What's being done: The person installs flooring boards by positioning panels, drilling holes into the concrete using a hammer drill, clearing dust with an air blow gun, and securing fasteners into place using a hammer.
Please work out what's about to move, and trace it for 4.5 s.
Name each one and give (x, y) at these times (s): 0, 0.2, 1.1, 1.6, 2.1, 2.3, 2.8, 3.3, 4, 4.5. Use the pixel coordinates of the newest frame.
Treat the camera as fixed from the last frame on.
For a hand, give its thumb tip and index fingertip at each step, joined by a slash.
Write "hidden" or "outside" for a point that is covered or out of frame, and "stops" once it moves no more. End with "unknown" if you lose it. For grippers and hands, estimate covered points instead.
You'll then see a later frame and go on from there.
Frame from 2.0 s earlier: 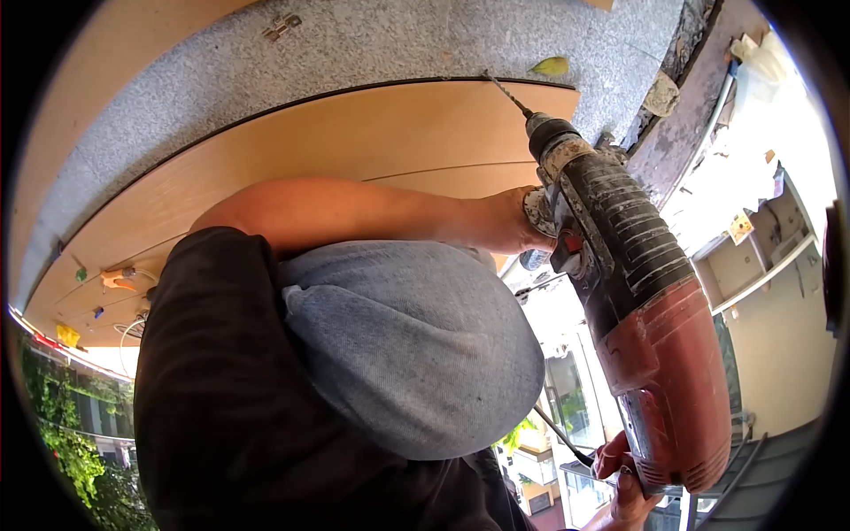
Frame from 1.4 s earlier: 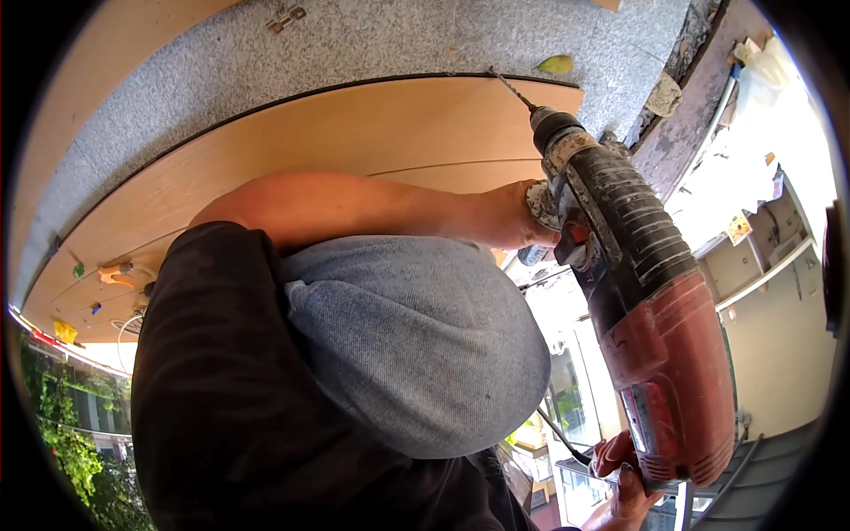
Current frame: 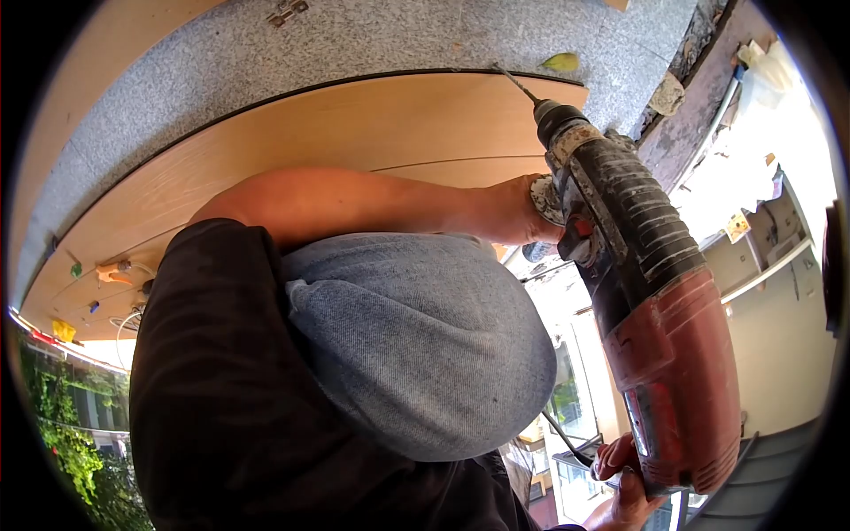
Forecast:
red and black hammer drill: (645, 291) (646, 291) (637, 286) (632, 285) (637, 281) (641, 276) (635, 276) (625, 276) (618, 268) (609, 266)
left hand: (568, 241)/(574, 227) (571, 243)/(573, 224) (556, 240)/(566, 227) (568, 246)/(578, 218) (571, 245)/(580, 221) (563, 238)/(578, 225) (570, 237)/(583, 222) (568, 232)/(582, 227) (562, 229)/(579, 221) (557, 225)/(568, 220)
right hand: (629, 464)/(624, 439) (628, 462)/(623, 437) (624, 462)/(621, 433) (622, 463)/(621, 434) (626, 463)/(625, 429) (628, 463)/(627, 429) (629, 464)/(627, 429) (627, 449)/(623, 413) (612, 422)/(605, 384) (616, 444)/(607, 409)

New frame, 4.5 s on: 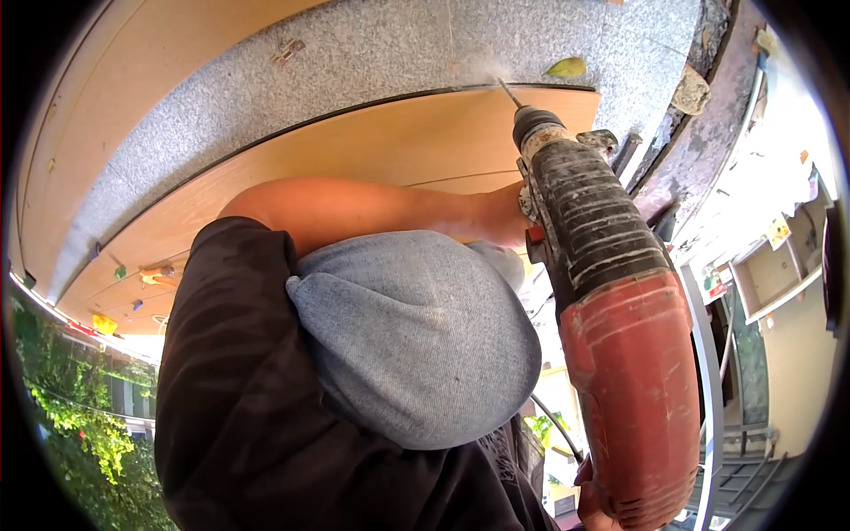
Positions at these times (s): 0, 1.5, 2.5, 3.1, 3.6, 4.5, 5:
red and black hammer drill: (612, 285) (602, 263) (596, 233) (603, 241) (609, 284) (666, 431) (613, 496)
left hand: (559, 243)/(571, 237) (554, 228)/(561, 228) (557, 208)/(558, 206) (563, 208)/(567, 201) (550, 230)/(546, 230) (583, 378)/(574, 355) (432, 474)/(411, 445)
right hand: (605, 471)/(605, 433) (600, 474)/(604, 430) (584, 432)/(594, 401) (580, 421)/(608, 380) (571, 466)/(580, 432) outside/(619, 530) (624, 480)/(647, 447)

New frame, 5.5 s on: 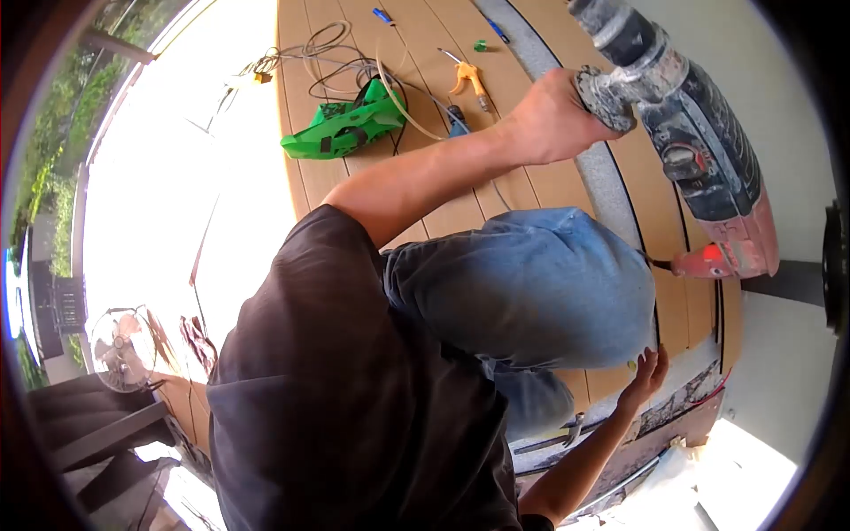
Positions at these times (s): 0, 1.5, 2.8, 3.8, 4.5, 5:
red and black hammer drill: (704, 159) (271, 105) (289, 141) (313, 114) stops
orange air blow gun with hose: (467, 77) (467, 77) (467, 77) (571, 64) (659, 192) (619, 207)
left hand: (626, 130)/(605, 120) (272, 131)/(272, 140) (294, 175)/(298, 181) (559, 80)/(567, 61) (482, 166)/(487, 167) (484, 168)/(490, 164)
right hand: (655, 356)/(661, 346) (603, 300)/(602, 301) (593, 293)/(594, 295) (582, 151)/(585, 146) (652, 187)/(658, 211) (611, 205)/(630, 221)

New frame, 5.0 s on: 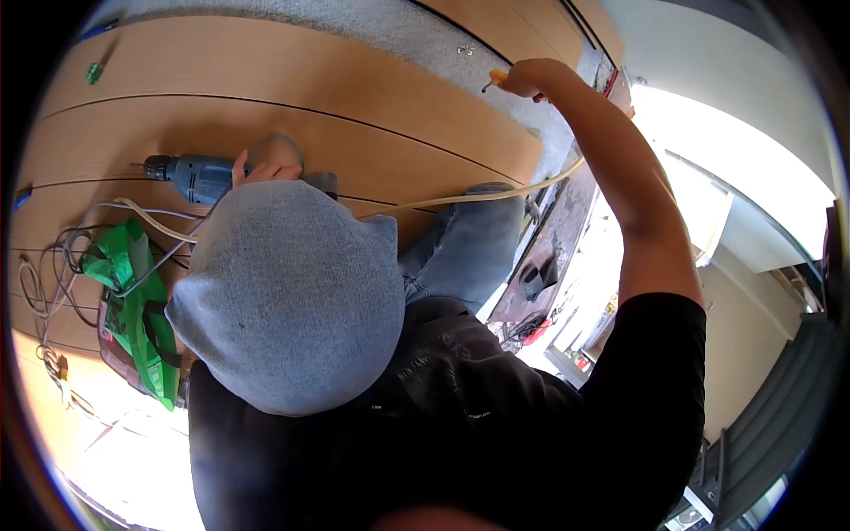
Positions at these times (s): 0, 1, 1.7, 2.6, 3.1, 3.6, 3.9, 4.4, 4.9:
orange air blow gun with hose: (503, 80) (539, 122) (550, 168) (555, 137) (515, 158) (436, 134) (316, 70) (349, 36) (283, 95)
bundle of green wall plugs: (94, 73) (94, 73) (94, 73) (94, 73) (94, 73) (94, 73) (94, 73) (96, 76) (269, 33)
left hand: (298, 187)/(294, 167) (318, 175)/(320, 162) (321, 181)/(322, 169) (343, 178)/(347, 172) (326, 176)/(328, 170) (316, 114)/(326, 131) (234, 80)/(236, 81) (104, 77)/(88, 78) (267, 63)/outside
right hand: (491, 83)/(527, 94) (536, 127)/(549, 133) (543, 174)/(551, 183) (552, 146)/(557, 148) (515, 163)/(517, 174) (442, 167)/(446, 153) (312, 99)/(329, 87) (338, 40)/(321, 47) (357, 76)/(359, 45)

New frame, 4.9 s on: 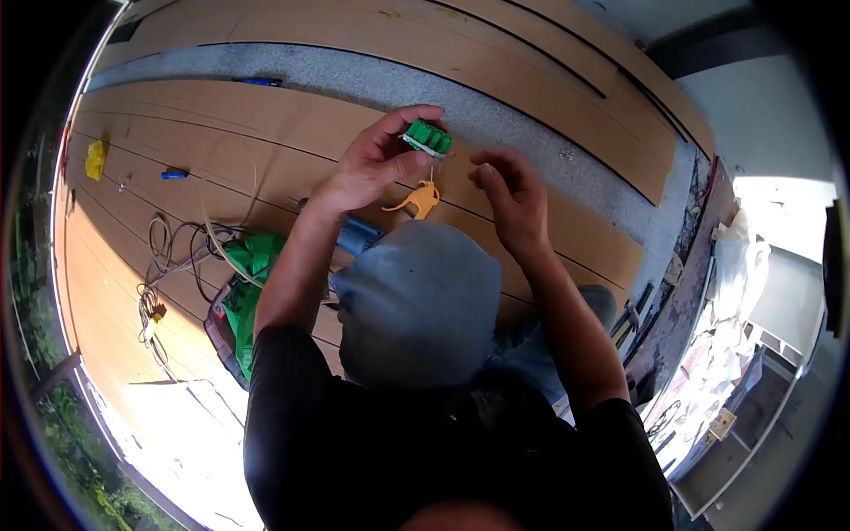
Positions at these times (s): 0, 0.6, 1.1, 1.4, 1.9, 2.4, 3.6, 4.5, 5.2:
bundle of green wall plugs: (428, 137) (593, 252) (636, 297) (649, 285) (616, 266) (614, 221) (582, 242) stops
single green wall plug: hidden hidden hidden hidden hidden (630, 232) (619, 217) hidden hidden
claw hammer with wooden handle: (623, 328) (623, 328) (623, 328) (623, 328) (623, 328) (623, 328) (623, 328) (651, 257) (624, 244)
left hand: (427, 155)/(437, 112) (589, 276)/(610, 254) (641, 332)/(654, 312) (655, 314)/(661, 294) (628, 274)/(619, 268) (625, 221)/(621, 219) (615, 215)/(624, 209) (616, 218)/(625, 212) (621, 214)/(625, 207)
right hand: (479, 173)/(481, 152) (603, 298)/(620, 282) (632, 334)/(648, 321) (648, 314)/(660, 304) (626, 275)/(623, 283) (634, 234)/(631, 243) (637, 242)/(636, 247) (638, 274)/(638, 274) (611, 263)/(613, 262)

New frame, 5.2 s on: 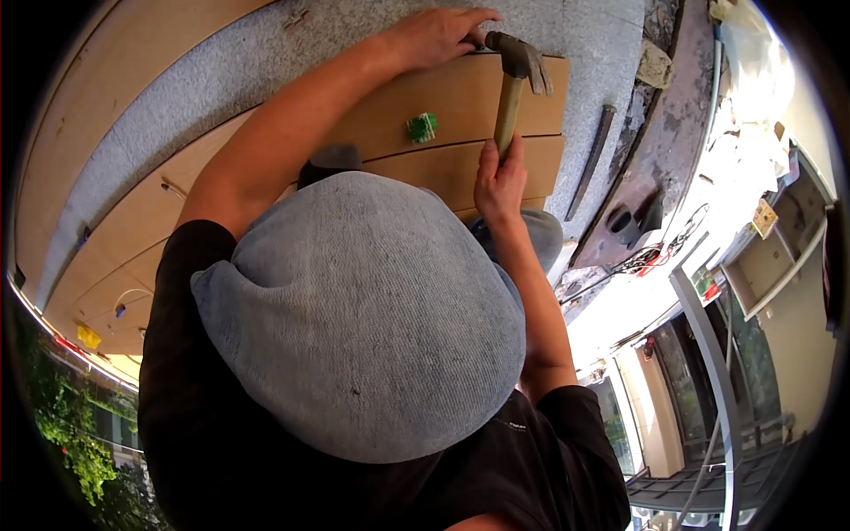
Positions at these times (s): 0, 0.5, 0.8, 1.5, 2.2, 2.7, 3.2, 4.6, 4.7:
left hand: (479, 41)/(484, 25) (442, 45)/(461, 22) (438, 47)/(455, 26) (437, 51)/(454, 32) (437, 47)/(454, 32) (437, 50)/(455, 35) (439, 54)/(457, 42) (438, 60)/(455, 49) (435, 59)/(452, 46)

